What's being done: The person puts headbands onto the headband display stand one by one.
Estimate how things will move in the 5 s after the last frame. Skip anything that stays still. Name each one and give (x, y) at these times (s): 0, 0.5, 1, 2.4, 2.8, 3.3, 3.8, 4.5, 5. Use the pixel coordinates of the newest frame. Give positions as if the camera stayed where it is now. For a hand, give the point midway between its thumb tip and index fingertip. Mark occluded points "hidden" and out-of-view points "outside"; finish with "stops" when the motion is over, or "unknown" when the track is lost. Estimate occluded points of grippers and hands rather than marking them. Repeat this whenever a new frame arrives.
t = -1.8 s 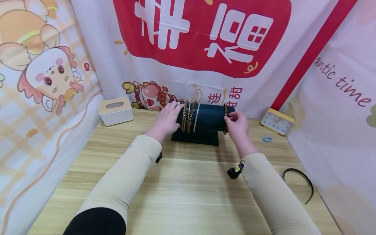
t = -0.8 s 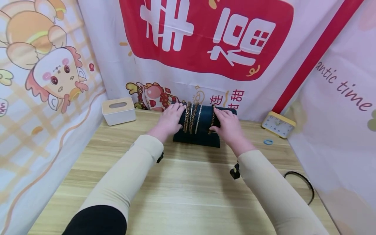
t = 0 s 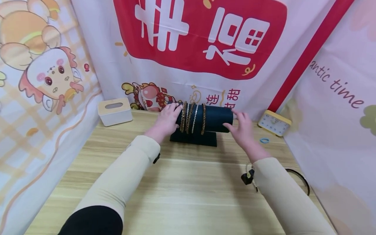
thin metal headband with black tips: (253, 176) (253, 176) (260, 175) (244, 150) (240, 139) (240, 131) (236, 132) (236, 122) (234, 118)
right hand: (224, 116) (259, 146) (264, 167) (242, 137) (243, 125) (240, 114) (237, 117) (239, 109) (234, 101)

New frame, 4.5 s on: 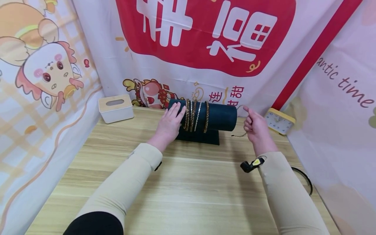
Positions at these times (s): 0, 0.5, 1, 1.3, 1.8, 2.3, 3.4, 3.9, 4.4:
thin metal headband with black tips: (241, 121) (239, 117) (233, 117) (229, 117) (224, 118) (223, 118) (215, 117) stops
right hand: (244, 107) (239, 100) (232, 101) (224, 104) (221, 114) (219, 114) (246, 116) unknown

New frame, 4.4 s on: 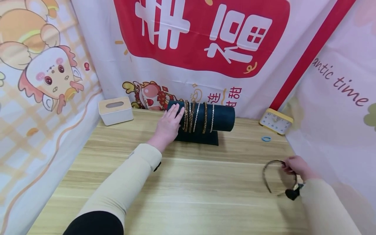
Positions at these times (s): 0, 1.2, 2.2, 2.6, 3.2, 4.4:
black jeweled headband: hidden (244, 124) (223, 118) (220, 118) (216, 118) (217, 118)

